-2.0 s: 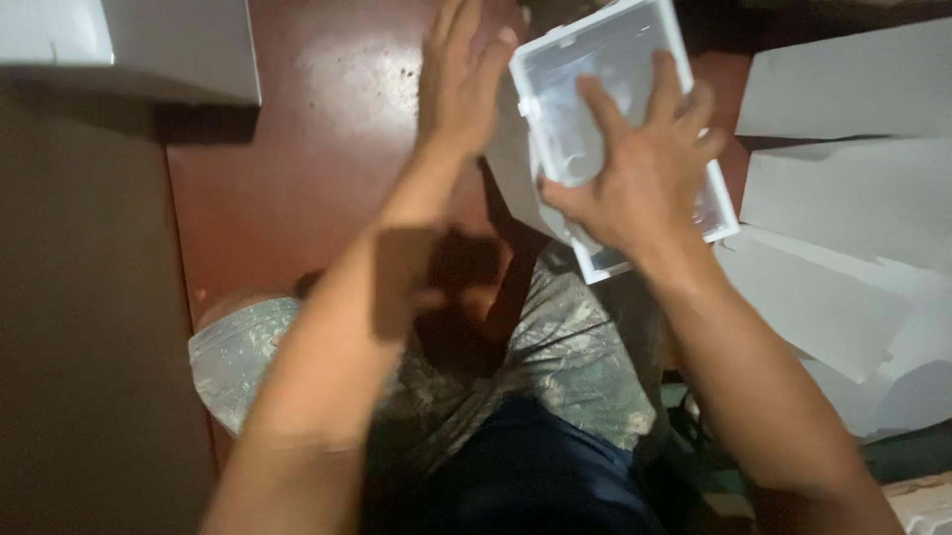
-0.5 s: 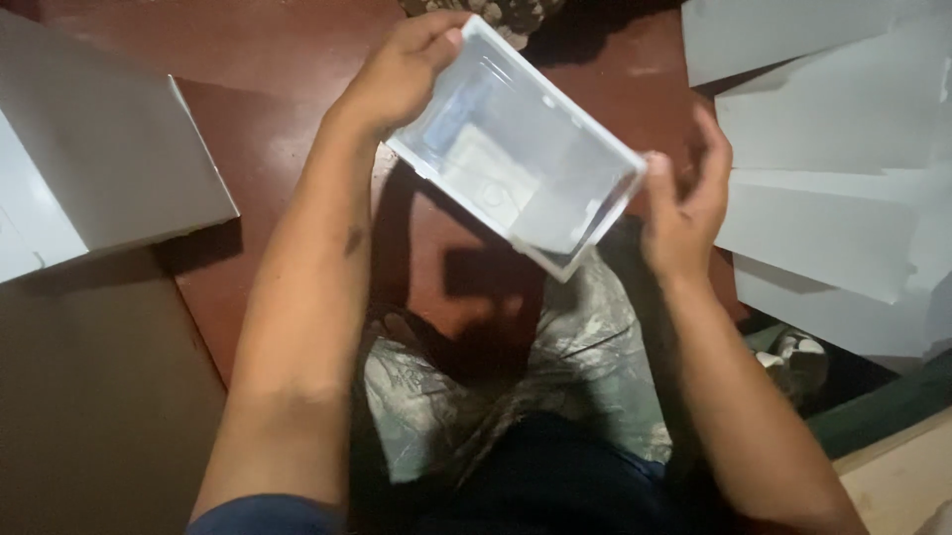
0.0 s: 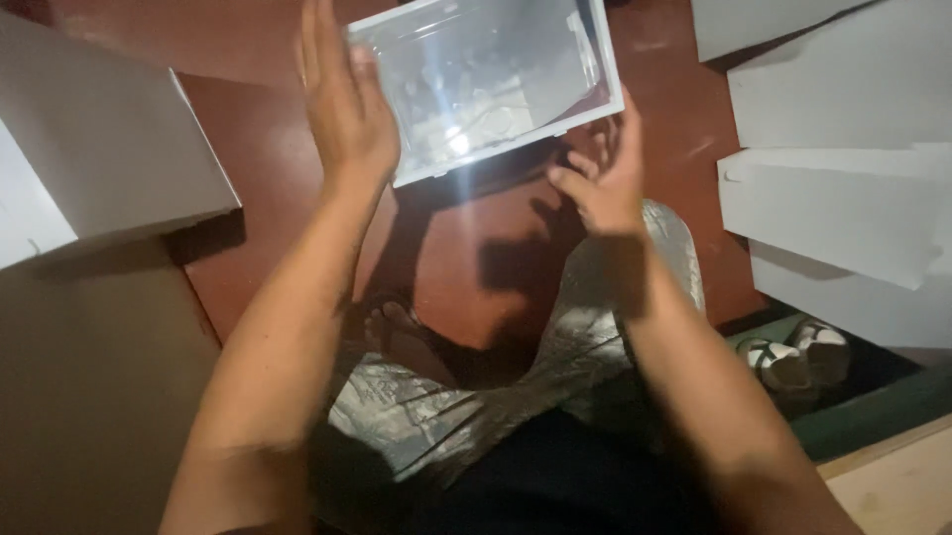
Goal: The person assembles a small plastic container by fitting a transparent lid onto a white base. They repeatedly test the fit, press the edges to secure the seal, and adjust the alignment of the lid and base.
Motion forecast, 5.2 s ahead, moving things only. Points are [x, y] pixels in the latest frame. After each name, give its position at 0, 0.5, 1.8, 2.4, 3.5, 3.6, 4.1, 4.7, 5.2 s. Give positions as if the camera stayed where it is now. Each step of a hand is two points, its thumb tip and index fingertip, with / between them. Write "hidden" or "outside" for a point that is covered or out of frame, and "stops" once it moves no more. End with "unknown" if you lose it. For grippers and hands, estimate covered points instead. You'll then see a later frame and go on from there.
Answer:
transparent lid with white frame: [483, 82] [466, 84] [451, 100] [465, 88] stops
left hand: [358, 51]/outside [487, 202]/[469, 35] [476, 205]/[459, 47] [473, 194]/[463, 29] [473, 187]/[475, 18] [476, 185]/[476, 21] [480, 189]/[471, 23] [485, 190]/[469, 24] [484, 198]/[469, 26]
right hand: [563, 161]/[627, 86] [528, 139]/[560, 65] [515, 73]/[510, 38] [580, 55]/outside [562, 141]/[572, 105] [547, 159]/[582, 87] [545, 142]/[553, 114] [562, 140]/[564, 123] [550, 135]/[576, 90]

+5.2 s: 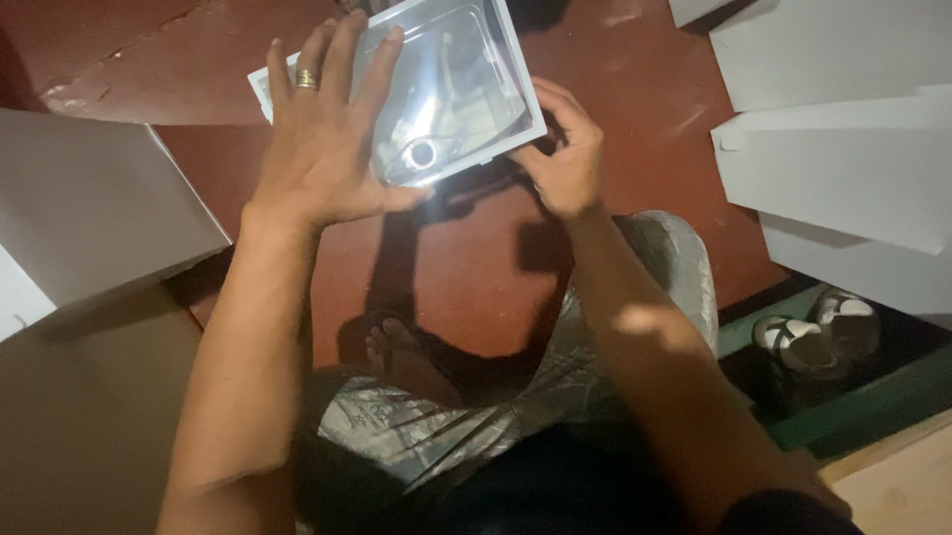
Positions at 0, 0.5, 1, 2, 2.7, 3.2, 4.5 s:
transparent lid with white frame: [399, 92] [400, 96] [400, 93] [397, 92] [403, 99] [403, 101] [410, 119]
white plastic container base: [421, 104] [417, 105] [416, 107] [415, 103] [416, 107] [415, 109] [404, 132]
left hand: [438, 206]/[391, 34] [423, 203]/[388, 33] [423, 194]/[383, 28] [414, 204]/[422, 97] [422, 205]/[415, 65] [423, 210]/[404, 57] [348, 200]/[274, 166]
right hand: [499, 134]/[519, 85] [479, 145]/[510, 59] [511, 133]/[510, 118] [512, 123]/[516, 99] [496, 112]/[503, 87] [523, 123]/[513, 109] [503, 32]/outside

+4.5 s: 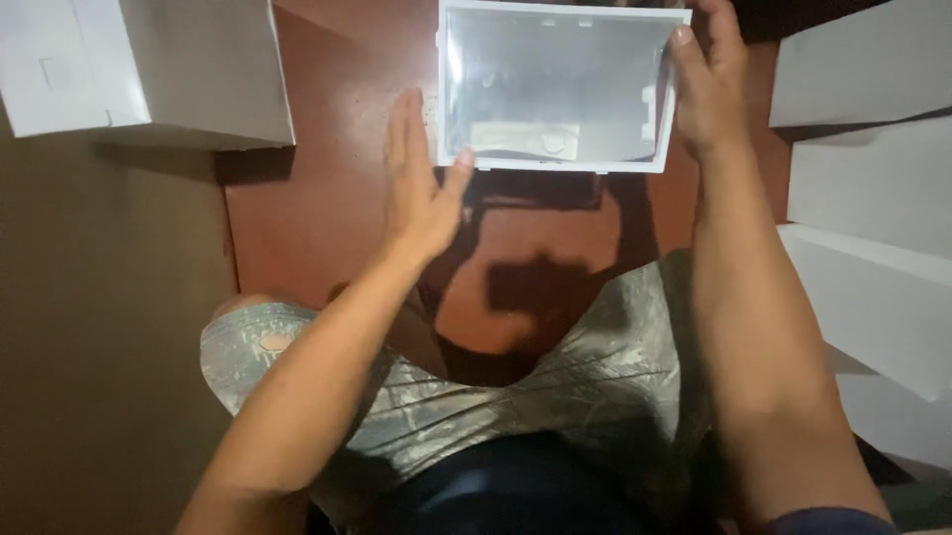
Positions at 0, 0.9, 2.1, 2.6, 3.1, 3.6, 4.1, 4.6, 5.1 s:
transparent lid with white frame: [558, 86] [533, 104] [546, 105] [542, 109] [656, 80] [653, 91] [563, 122] [556, 121] [576, 132]
white plastic container base: [547, 97] [500, 134] [503, 139] [507, 138] [529, 129] [525, 136] [510, 147] stops
left hand: [468, 145]/[407, 92] [441, 99]/[413, 57] [502, 167]/[421, 46] [500, 169]/[421, 49] [506, 169]/[420, 49] [508, 172]/[423, 56] [507, 176]/[426, 59] [497, 178]/[432, 58] [500, 182]/[439, 56]
right hand: [678, 32]/[677, 0] [504, 203]/[544, 65] [512, 207]/[552, 70] [508, 205]/[554, 71] [651, 139]/[650, 56] [664, 146]/[646, 69] [553, 198]/[582, 86] [531, 211]/[569, 96] [553, 221]/[591, 108]

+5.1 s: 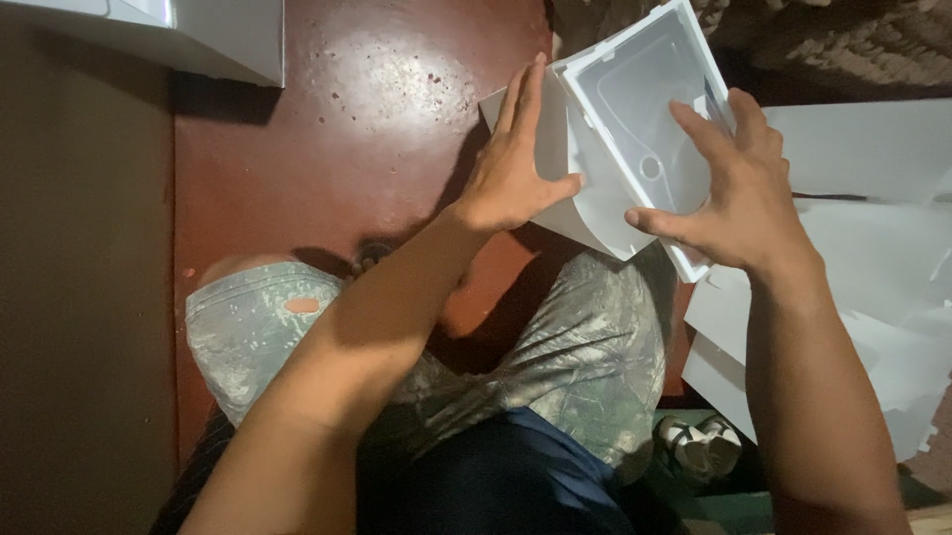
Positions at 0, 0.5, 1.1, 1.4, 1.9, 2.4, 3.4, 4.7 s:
transparent lid with white frame: [666, 141] [660, 141] [658, 136] [660, 140] [646, 143] [647, 138] [634, 144] [612, 120]
white plastic container base: [598, 156] [596, 161] [593, 160] [598, 160] [601, 155] [626, 147] [621, 154] [610, 134]
left hand: [578, 185]/[533, 52] [569, 190]/[536, 58] [569, 190]/[536, 61] [577, 190]/[561, 58] [582, 186]/[549, 52] [580, 185]/[545, 52] [587, 213]/[559, 64] [587, 238]/[615, 138]
right hand: [635, 228]/[682, 117] [625, 232]/[670, 121] [600, 226]/[643, 115] [600, 227]/[643, 115] [632, 244]/[713, 124] [629, 267]/[710, 170] [623, 267]/[684, 169] [615, 239]/[662, 174]

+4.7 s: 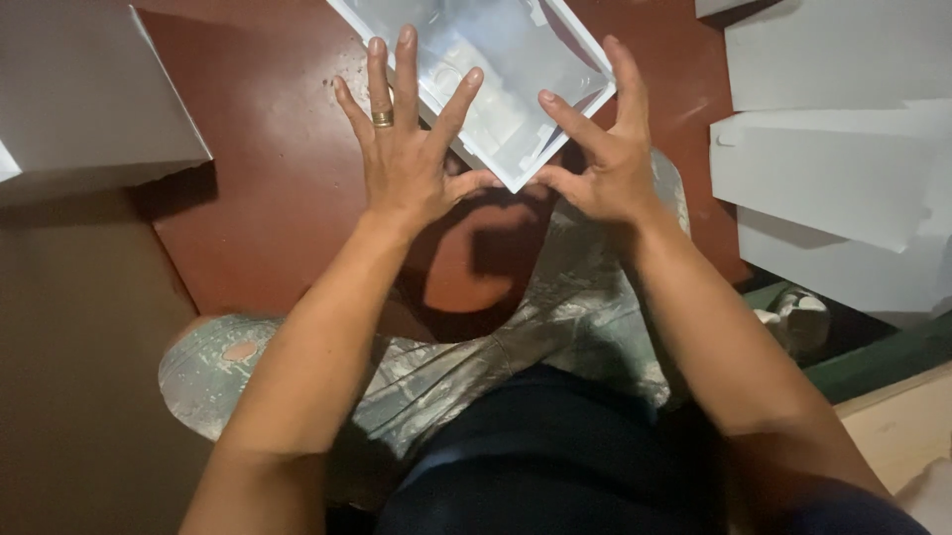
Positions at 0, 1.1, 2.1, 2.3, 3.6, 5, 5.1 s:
transparent lid with white frame: [476, 62] [425, 62] [416, 29] [399, 31] [358, 69] [363, 17] [336, 20]
white plastic container base: [479, 77] [438, 73] [432, 43] [425, 30] [370, 83] [380, 78] [366, 79]
left hand: [501, 192]/[482, 81] [488, 102]/[411, 2] [505, 133]/[473, 22] [510, 128]/[495, 63] [373, 115]/[328, 33] [346, 126]/outside [340, 119]/outside
right hand: [526, 186]/[542, 105] [468, 198]/[503, 110] [524, 142]/[526, 119] [516, 128]/[517, 106] [410, 20]/outside [329, 115]/[353, 88] [328, 129]/[346, 101]

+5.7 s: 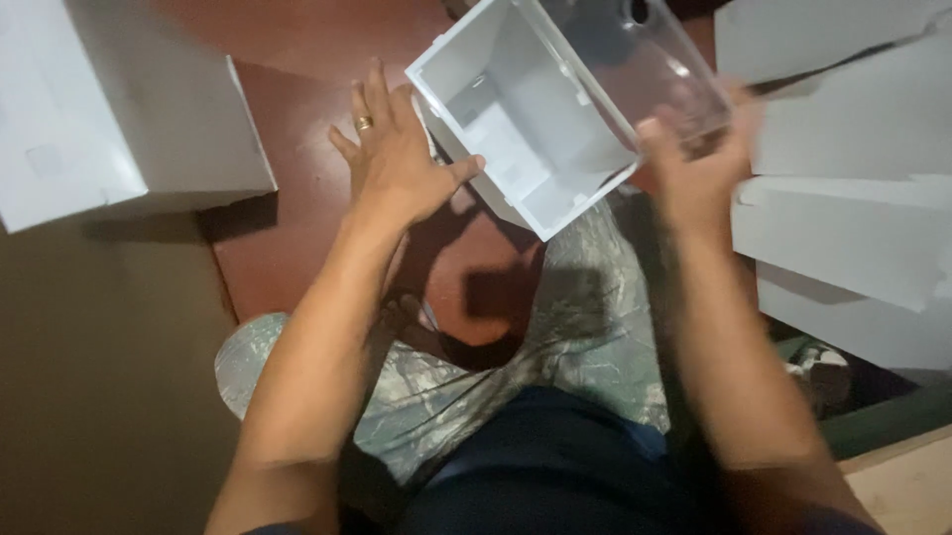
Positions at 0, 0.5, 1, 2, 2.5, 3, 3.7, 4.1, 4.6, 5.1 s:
transparent lid with white frame: [640, 71] [565, 80] [529, 140] [552, 223] [556, 220] [570, 215] [601, 208] [605, 221] [620, 225] [640, 229]
white plastic container base: [518, 122] [518, 148] [510, 181] [538, 213] [533, 208] [545, 204] [553, 190] [557, 198] stops
left hand: [480, 176]/[403, 84] [485, 201]/[421, 75] [379, 122]/[392, 128] [532, 156]/[535, 132] [533, 155]/[533, 148] [531, 158]/[525, 150] [539, 171]/[539, 153] [548, 183]/[541, 162] [553, 185]/[544, 160] [570, 191]/[570, 156]
right hand: [649, 132]/[707, 84] [602, 127]/[610, 111] [589, 127]/[596, 123] [565, 126]/[571, 106] [555, 122]/[583, 125] [568, 117]/[559, 85] [581, 133]/[623, 66] [606, 181]/[673, 108] [603, 169]/[571, 165] [633, 150]/[589, 143]

